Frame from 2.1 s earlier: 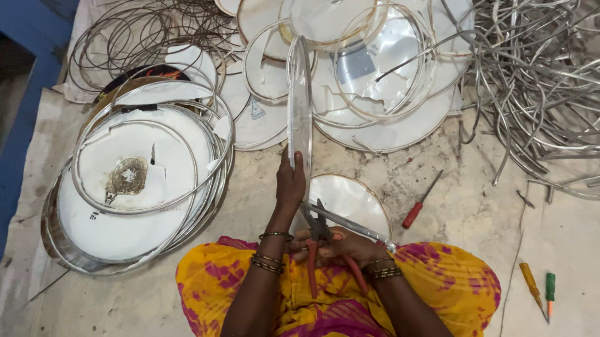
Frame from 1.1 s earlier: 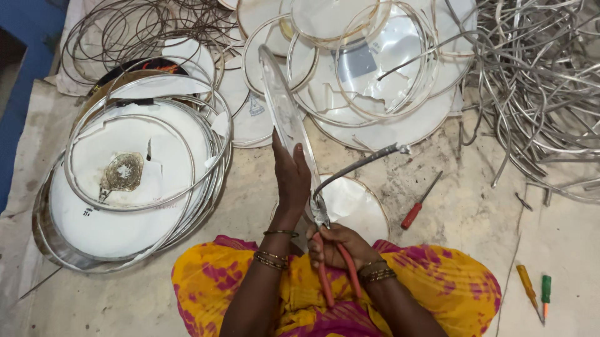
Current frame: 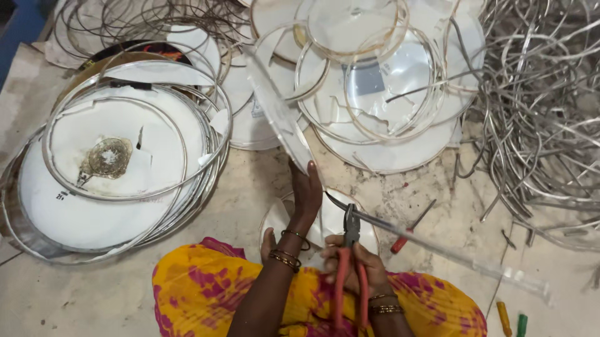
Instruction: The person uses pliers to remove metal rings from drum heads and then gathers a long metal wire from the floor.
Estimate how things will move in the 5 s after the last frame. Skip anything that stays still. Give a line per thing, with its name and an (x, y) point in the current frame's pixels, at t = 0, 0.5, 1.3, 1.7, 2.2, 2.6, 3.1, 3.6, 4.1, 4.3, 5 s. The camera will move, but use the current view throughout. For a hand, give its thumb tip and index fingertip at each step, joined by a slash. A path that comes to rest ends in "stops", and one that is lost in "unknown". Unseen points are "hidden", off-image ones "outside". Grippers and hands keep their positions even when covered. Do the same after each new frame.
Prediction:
red-handled pliers: (351, 247) (327, 250) (341, 239) (359, 268) (345, 262) (326, 263) (353, 261) (350, 253) (334, 262) (333, 261) (333, 255)
white drum head with black logo and slit: (283, 122) (296, 129) (302, 114) (293, 138) (294, 135) (297, 137) (280, 124) (289, 124) (304, 138) (298, 135) (298, 130)
long silver metal rim strip: (431, 245) (451, 208) (430, 192) (444, 238) (448, 238) (439, 216) (405, 248) (443, 230) (453, 241) (449, 244) (437, 213)
left hand: (313, 162)/(290, 147) (324, 153)/(294, 140) (321, 127)/(312, 101) (311, 118)/(279, 101) (318, 178)/(295, 150) (318, 163)/(294, 140) (281, 99)/(269, 87) (310, 178)/(292, 156) (318, 185)/(306, 161) (317, 185)/(303, 162) (320, 157)/(304, 134)
right hand: (359, 242)/(329, 240) (331, 246)/(310, 243) (345, 245)/(331, 246) (366, 273)/(348, 273) (346, 268)/(321, 255) (329, 254)/(314, 263) (358, 265)/(341, 269) (360, 251)/(330, 249) (342, 266)/(310, 259) (340, 265)/(310, 260) (337, 248)/(319, 256)

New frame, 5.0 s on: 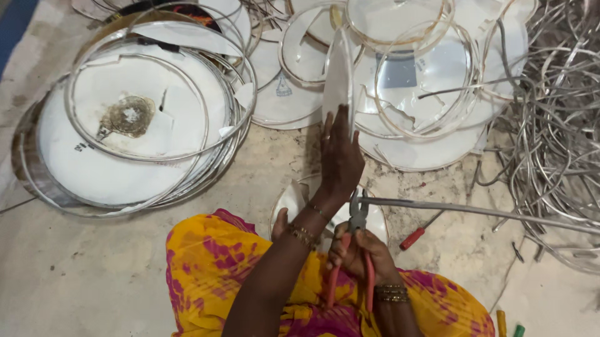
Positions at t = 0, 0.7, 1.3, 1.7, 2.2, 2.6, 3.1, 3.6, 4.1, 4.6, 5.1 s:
red-handled pliers: (355, 236) (383, 234) (351, 243) (346, 240) (367, 256) (373, 241) (352, 256) (353, 244) (366, 251) (353, 245) (341, 251)
white drum head with black logo and slit: (338, 103) (342, 85) (336, 105) (331, 99) (330, 100) (339, 105) (347, 117) (347, 103) (330, 106) (335, 105) (343, 107)
long silver metal rim strip: (473, 210) (472, 242) (464, 271) (475, 218) (406, 245) (479, 230) (479, 252) (473, 179) (438, 250) (476, 218) (483, 212)
left hand: (356, 135)/(345, 108) (369, 130)/(346, 96) (360, 149)/(344, 120) (353, 126)/(335, 100) (333, 74)/(327, 47) (362, 157)/(335, 127) (362, 164)/(334, 134) (362, 136)/(346, 108) (325, 86)/(316, 64) (345, 158)/(324, 135) (362, 149)/(336, 124)
right hand: (360, 230)/(340, 235) (393, 234)/(363, 227) (356, 242)/(328, 232) (347, 233)/(330, 239) (373, 257)/(359, 263) (374, 238)/(351, 232) (356, 256)/(330, 245) (358, 233)/(341, 244) (373, 253)/(356, 263) (360, 244)/(333, 240) (346, 239)/(325, 244)

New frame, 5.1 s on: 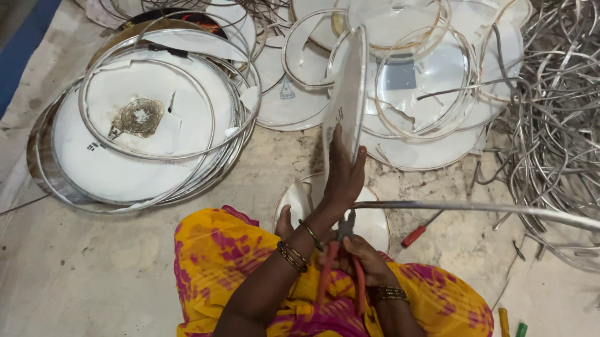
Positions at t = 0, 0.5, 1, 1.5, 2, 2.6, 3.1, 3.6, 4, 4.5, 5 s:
red-handled pliers: (343, 245) (374, 221) (401, 236) (386, 240) (380, 240) (377, 225) (400, 240) (387, 243) (383, 243) (349, 204) (361, 199)
white drum head with black logo and slit: (345, 108) (359, 101) (356, 93) (345, 99) (344, 109) (352, 107) (306, 104) (291, 138) stops
long silver metal rim strip: (478, 206) (479, 168) (475, 252) (490, 236) (490, 236) (490, 209) (426, 249) (458, 258) (494, 229) (488, 167) (511, 173)
left hand: (362, 147)/(338, 124) (369, 121)/(361, 95) (371, 76)/(358, 55) (359, 154)/(342, 126) (360, 160)/(345, 127) (369, 132)/(355, 111) (276, 68)/(267, 59) (315, 189)/(309, 160) (333, 212)/(328, 206) (301, 184)/(296, 179) (308, 195)/(303, 191)
right hand: (348, 233)/(328, 238) (374, 227)/(357, 237) (403, 241)/(385, 250) (385, 232)/(353, 229) (379, 240)/(341, 232) (368, 230)/(351, 239) (403, 250)/(383, 258) (387, 256)/(363, 259) (383, 245)/(358, 243) (351, 206)/(348, 212) (350, 207)/(354, 222)

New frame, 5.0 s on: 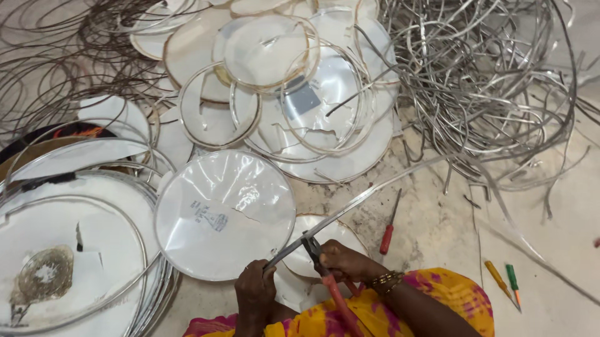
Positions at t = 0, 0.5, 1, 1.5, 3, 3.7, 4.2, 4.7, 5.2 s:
red-handled pliers: (323, 271) (321, 263) (318, 251) (322, 264) stops
white drum head with black logo and slit: (225, 215) (225, 215) (225, 215) (225, 215) (225, 215) (225, 215) (225, 215) (223, 212) (211, 231)
long silver metal rim strip: (431, 162) (392, 161) (403, 122) (431, 73) (468, 75) hidden hidden hidden hidden
left hand: (272, 266)/(266, 265) (279, 265)/(272, 264) (262, 276)/(263, 277) (275, 279)/(281, 281) (287, 272)/(284, 259) (257, 255)/(252, 243) (132, 263)/(128, 263) (203, 254)/(197, 260) (204, 265)/(185, 260)
right hand: (317, 262)/(329, 273) (305, 259)/(317, 255) (319, 249)/(323, 234) (335, 252)/(318, 230) (489, 205)/(470, 175) (521, 151)/(511, 146) (395, 159)/(397, 148) (314, 222)/(309, 215) (278, 276)/(269, 264)

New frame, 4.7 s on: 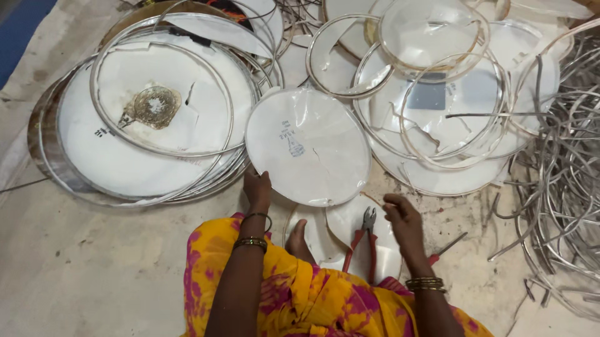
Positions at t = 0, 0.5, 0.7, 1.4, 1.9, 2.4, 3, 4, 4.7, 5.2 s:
white drum head with black logo and slit: (307, 147) (314, 151) (329, 181) (328, 191) (328, 189) (323, 179) (409, 159) (368, 215) stops
thin dark wire ring: hidden hidden hidden hidden hidden (302, 174) (326, 105) (17, 95) (375, 199) hidden
left hand: (266, 170)/(257, 172) (283, 177)/(267, 163) (309, 189)/(277, 165) (358, 225)/(360, 209) (360, 228)/(341, 200) (319, 198)/(297, 159) (312, 179)/(321, 162) (88, 188)/(88, 152) (265, 148)/(288, 145) (292, 88)/(274, 76)
right hand: (386, 206)/(385, 197) (339, 226)/(340, 212) (330, 235)/(339, 213) (391, 210)/(394, 200) (362, 203)/(356, 208) (353, 169)/(342, 179) (473, 172)/(464, 175) (483, 217)/(505, 214) (451, 203)/(457, 199) (451, 205)/(462, 203)

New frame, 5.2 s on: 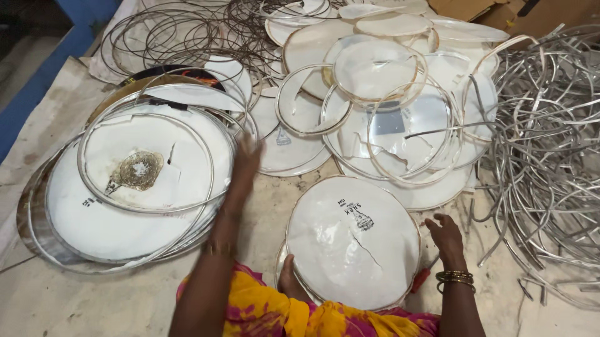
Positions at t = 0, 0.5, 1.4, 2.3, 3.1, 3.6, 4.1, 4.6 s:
white drum head with black logo and slit: (352, 243) (353, 241) (360, 232) (383, 165) stops
large metal hoop with torn white skin: (167, 148) (167, 148) (167, 148) (166, 148) (160, 146) (150, 152) (135, 166) (141, 173)
left hand: (259, 142)/(244, 135) (275, 212)/(270, 211) (292, 231)/(290, 234) (169, 198)/(166, 213) (156, 195)/(158, 193) (134, 198)/(146, 185) (114, 202)/(127, 191) (168, 210)/(171, 196)
right hand: (425, 220)/(435, 216) (414, 234)/(424, 247) (427, 228)/(429, 232) (383, 250)/(385, 239) (375, 266)/(379, 254) stops

